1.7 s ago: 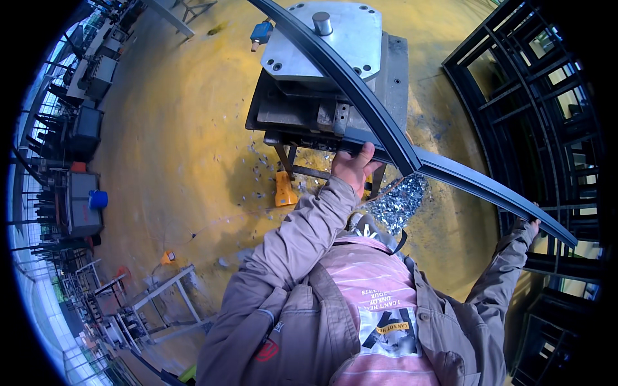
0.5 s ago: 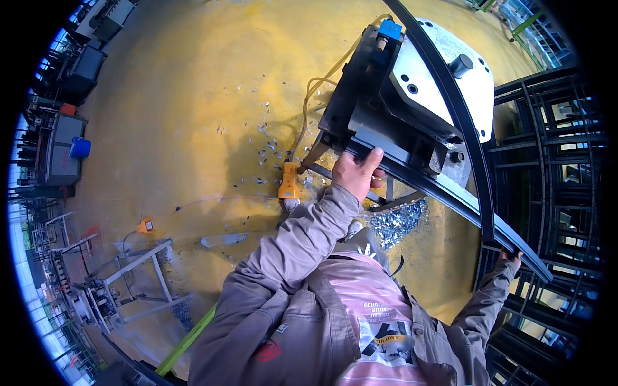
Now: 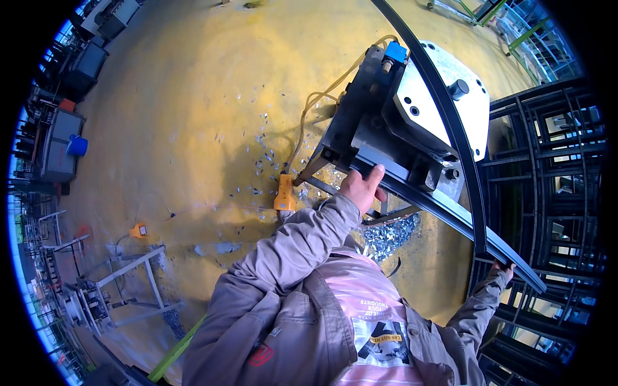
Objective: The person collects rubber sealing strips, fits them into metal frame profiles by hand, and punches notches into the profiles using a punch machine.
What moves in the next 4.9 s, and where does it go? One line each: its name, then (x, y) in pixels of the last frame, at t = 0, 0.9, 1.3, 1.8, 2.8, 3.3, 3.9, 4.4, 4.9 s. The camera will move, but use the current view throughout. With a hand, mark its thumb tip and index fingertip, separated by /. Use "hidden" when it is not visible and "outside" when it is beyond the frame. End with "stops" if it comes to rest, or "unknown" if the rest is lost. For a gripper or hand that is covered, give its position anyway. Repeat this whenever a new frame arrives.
long dark grey metal profile: (454, 214) (450, 225) (409, 200) (356, 169) (283, 131) (294, 134) (284, 131) (281, 127) (228, 151)
left hand: (373, 168)/(363, 190) (336, 149)/(335, 157) (267, 111)/(268, 114) (192, 76)/(198, 79) (190, 72)/(196, 74) (196, 76)/(201, 77) (197, 79)/(201, 80) (181, 71)/(186, 73) (128, 95)/(133, 96)
right hand: (510, 260)/(506, 253) (500, 254)/(497, 250) (457, 221)/(448, 221) (463, 225)/(452, 226) (394, 177)/(373, 184) (411, 185)/(390, 188) (406, 188)/(388, 192) (416, 198)/(404, 199) (362, 255)/(384, 230)

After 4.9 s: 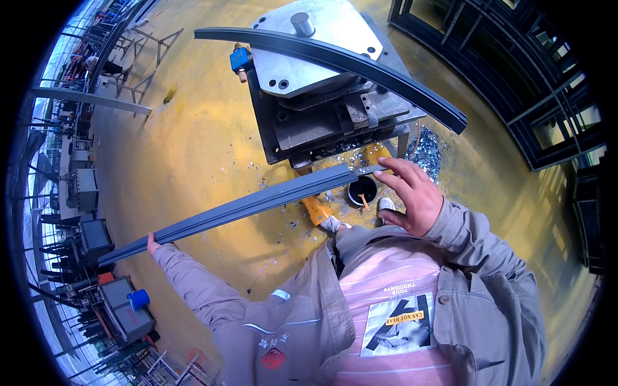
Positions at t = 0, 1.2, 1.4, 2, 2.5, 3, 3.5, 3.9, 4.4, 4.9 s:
long dark grey metal profile: (224, 214) (245, 208) (234, 204) (223, 191) (220, 191) (225, 184) (242, 173) (246, 169) (247, 171) (244, 174)
left hand: (139, 233)/(143, 231) (160, 231)/(167, 227) (151, 233)/(157, 227) (149, 216)/(156, 212) (148, 214)/(155, 211) (148, 211)/(155, 206) (153, 197)/(161, 193) (151, 185)/(162, 179) (161, 188)/(171, 183) (162, 198)/(172, 194)
right hand: (376, 209)/(371, 174) (382, 166)/(379, 146) (347, 163)/(350, 148) (336, 151)/(343, 144) (331, 150)/(339, 143) (336, 146)/(347, 144) (369, 134)/(373, 134) (371, 131)/(364, 132) (378, 133)/(374, 131) (382, 133)/(377, 133)

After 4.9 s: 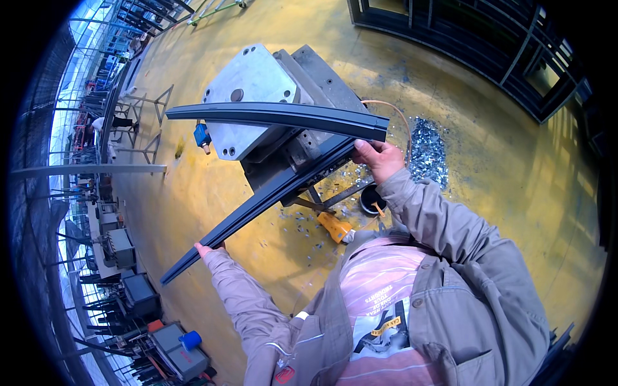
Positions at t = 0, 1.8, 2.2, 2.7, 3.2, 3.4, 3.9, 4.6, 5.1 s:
long dark grey metal profile: (246, 212) (390, 101) (408, 78) (413, 75) (419, 80) (417, 85) (447, 72) (578, 177) (534, 278)
short dark grey metal profile: (275, 114) (275, 114) (275, 114) (275, 114) (275, 114) (275, 114) (275, 114) (275, 114) (251, 90)
left hand: (185, 245)/(194, 240) (301, 156)/(322, 161) (296, 160)/(310, 162) (290, 158)/(304, 161) (285, 166)/(300, 170) (283, 166)/(296, 169) (306, 166)/(319, 168) (393, 214)/(395, 201) (278, 48)/(294, 57)
right hand: (349, 144)/(347, 145) (484, 40)/(481, 46) (494, 30)/(489, 37) (495, 29)/(489, 36) (494, 31)/(490, 38) (497, 30)/(491, 35) (482, 37)/(477, 41) (566, 161)/(568, 162) (469, 290)/(486, 288)

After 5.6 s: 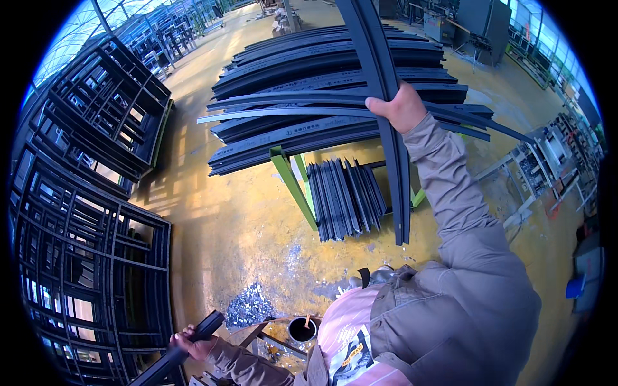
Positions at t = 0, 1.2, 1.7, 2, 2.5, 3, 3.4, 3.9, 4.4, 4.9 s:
long dark grey metal profile: (384, 92) (397, 105) (387, 101) (387, 101) (387, 101) (387, 101) (387, 101) (387, 101) (387, 101) hidden
short dark grey metal profile: (164, 365) (239, 191) (376, 76) (383, 44) (372, 79) (404, 74) (404, 74) (404, 74) (404, 74) hidden
slim dark grey profile strip: (357, 102) (357, 102) (357, 102) (357, 102) (357, 102) (357, 102) (402, 98) (368, 123) (375, 95) (244, 305)
slim dark grey profile strip: (343, 112) (343, 112) (343, 112) (343, 112) (385, 120) (396, 129) (386, 121) (371, 124) (354, 121) (264, 231)
left hand: (171, 334)/(168, 336) (298, 200)/(293, 202) (414, 107)/(412, 114) (422, 109)/(418, 112) (368, 132)/(377, 142) (368, 132)/(371, 135) (381, 137)/(384, 137) (367, 131)/(373, 130) (354, 135)/(363, 141) (244, 381)/(197, 367)
right hand: (357, 105)/(364, 92) (409, 111)/(410, 101) (405, 83)/(390, 77) (404, 69)/(393, 53) (395, 90)/(388, 74) (470, 119)/(464, 112) (472, 137)/(470, 128) (470, 163)/(464, 149) (468, 132)/(472, 135) (390, 213)/(369, 213)

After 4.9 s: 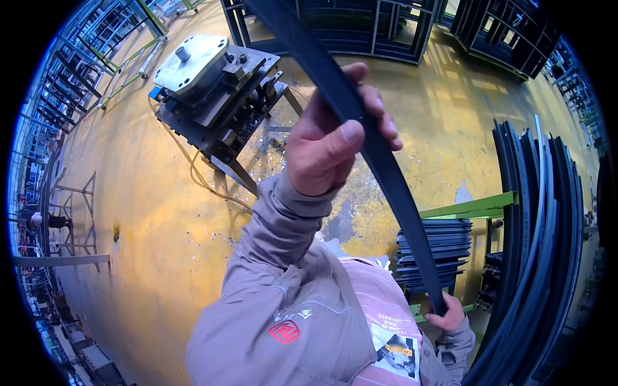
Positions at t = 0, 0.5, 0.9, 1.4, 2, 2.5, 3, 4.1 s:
slim dark grey profile strip: (372, 145) (197, 201) (181, 204) (177, 181) (208, 144) (210, 138) (210, 142) (264, 89)
left hand: (344, 133)/(356, 76) (132, 246)/(139, 244) (141, 275)/(151, 278) (131, 252)/(140, 255) (150, 221)/(156, 222) (151, 216)/(159, 218) (147, 239)/(154, 234) (186, 157)/(200, 155)
right hand: (418, 314)/(423, 293) (289, 118)/(287, 113) (238, 102)/(241, 110) (239, 94)/(243, 102) (263, 68)/(265, 79) (264, 66)/(267, 76) (264, 64)/(268, 76) outside/(333, 7)

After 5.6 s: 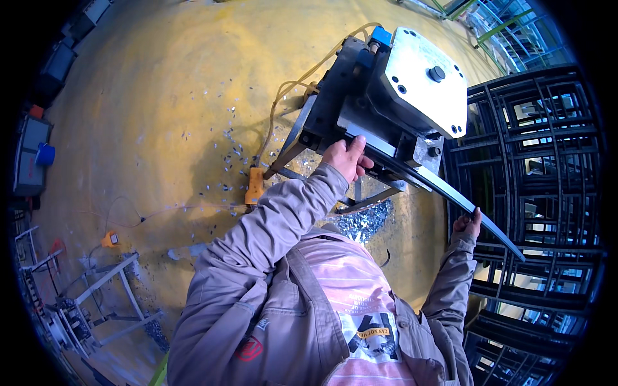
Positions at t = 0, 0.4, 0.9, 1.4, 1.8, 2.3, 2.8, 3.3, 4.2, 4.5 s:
slim dark grey profile strip: (439, 185) (437, 185) (484, 248) (419, 342) outside outside outside outside hidden hidden
slim dark grey profile strip: hidden hidden hidden outside outside outside outside outside (221, 151) (230, 110)
left hand: (353, 136)/(353, 157) (347, 135)/(346, 153) (346, 204)/(342, 207) (329, 215)/(328, 217) (296, 280)/(295, 280) (265, 338)/(263, 337) outside outside (198, 97)/(204, 94) (186, 77)/(191, 77)
right hand: (473, 205)/(463, 213) (465, 194)/(456, 199) (491, 234)/(485, 235) (424, 335)/(425, 338) outside outside outside outside (348, 241)/(351, 237) (362, 163)/(359, 163)

